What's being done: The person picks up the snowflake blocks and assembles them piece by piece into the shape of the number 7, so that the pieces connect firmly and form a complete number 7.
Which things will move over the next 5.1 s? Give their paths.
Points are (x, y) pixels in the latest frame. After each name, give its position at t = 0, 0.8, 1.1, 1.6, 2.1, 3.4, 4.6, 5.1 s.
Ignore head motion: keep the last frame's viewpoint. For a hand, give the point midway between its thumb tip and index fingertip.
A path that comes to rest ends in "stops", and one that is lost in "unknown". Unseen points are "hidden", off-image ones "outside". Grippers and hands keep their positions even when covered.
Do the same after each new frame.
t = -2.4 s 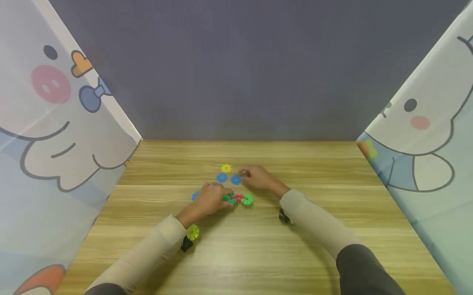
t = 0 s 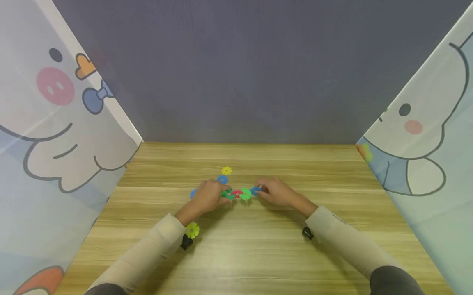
multicolored snowflake block chain: (230, 195) (231, 194) (230, 194) (231, 192) (229, 194) (203, 193) (227, 198) (226, 198)
blue snowflake block: (256, 190) (255, 190) (255, 190) (255, 189) (252, 191) (248, 195) (240, 200) (240, 200)
right hand: (255, 195) (256, 197) (254, 197) (253, 195) (251, 198) (247, 202) (232, 182) (221, 179)

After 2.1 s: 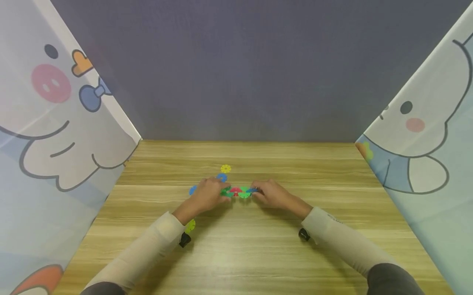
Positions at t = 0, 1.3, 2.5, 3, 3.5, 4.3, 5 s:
multicolored snowflake block chain: (228, 193) (202, 192) (226, 197) stops
blue snowflake block: (252, 190) (248, 194) (240, 199) stops
blue snowflake block: (222, 177) (222, 177) (222, 177) (222, 177) (220, 177) (228, 178) (238, 181)
right hand: (251, 197) (247, 201) (231, 181) (221, 178) (218, 178) (228, 180) (237, 183)

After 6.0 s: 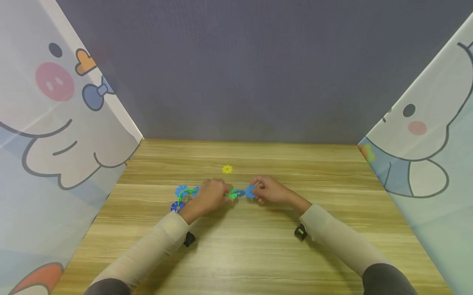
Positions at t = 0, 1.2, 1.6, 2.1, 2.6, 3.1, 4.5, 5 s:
yellow snowflake block: (227, 169) (227, 169) (227, 169) (227, 169) (227, 169) (227, 169) (231, 170) (239, 174)
right hand: (250, 193) (248, 192) (248, 191) (248, 190) (240, 177) (231, 170) (231, 170) (238, 174)

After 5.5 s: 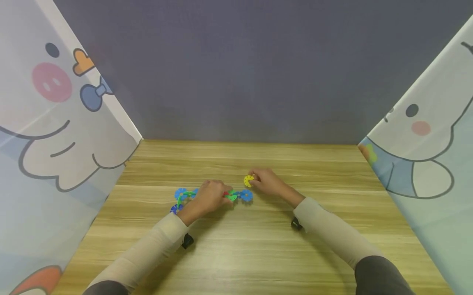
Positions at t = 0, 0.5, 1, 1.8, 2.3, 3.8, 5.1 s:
multicolored snowflake block chain: (226, 193) (224, 191) (224, 190) (225, 189) (227, 192) (240, 169) (253, 176)
blue snowflake block: (239, 194) (238, 189) (238, 189) (239, 189) (242, 192) (260, 179) (260, 198)
blue snowflake block: (246, 196) (245, 191) (245, 190) (246, 190) (248, 193) (266, 185) (262, 204)
yellow snowflake block: (249, 181) (254, 186) (256, 190) (256, 188) (256, 192) (276, 187) (267, 211)
left hand: (232, 201) (230, 196) (230, 195) (231, 195) (233, 197) (199, 168) (224, 158)
right hand: (249, 181) (256, 189) (257, 193) (255, 194) (256, 197) (276, 191) (266, 219)

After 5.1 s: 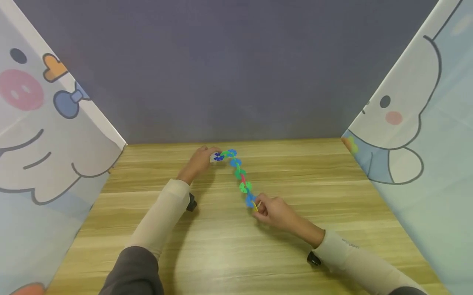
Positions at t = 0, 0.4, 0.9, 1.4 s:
multicolored snowflake block chain: (240, 174) (245, 177) (246, 180) (245, 182)
blue snowflake block: (248, 194) (249, 198) (249, 202) (248, 204)
blue snowflake block: (251, 201) (250, 205) (248, 209) (247, 211)
yellow snowflake block: (256, 206) (253, 213) (251, 217) (250, 218)
left hand: (211, 157) (219, 156) (223, 158) (221, 160)
right hand: (255, 215) (250, 218) (246, 222) (244, 225)

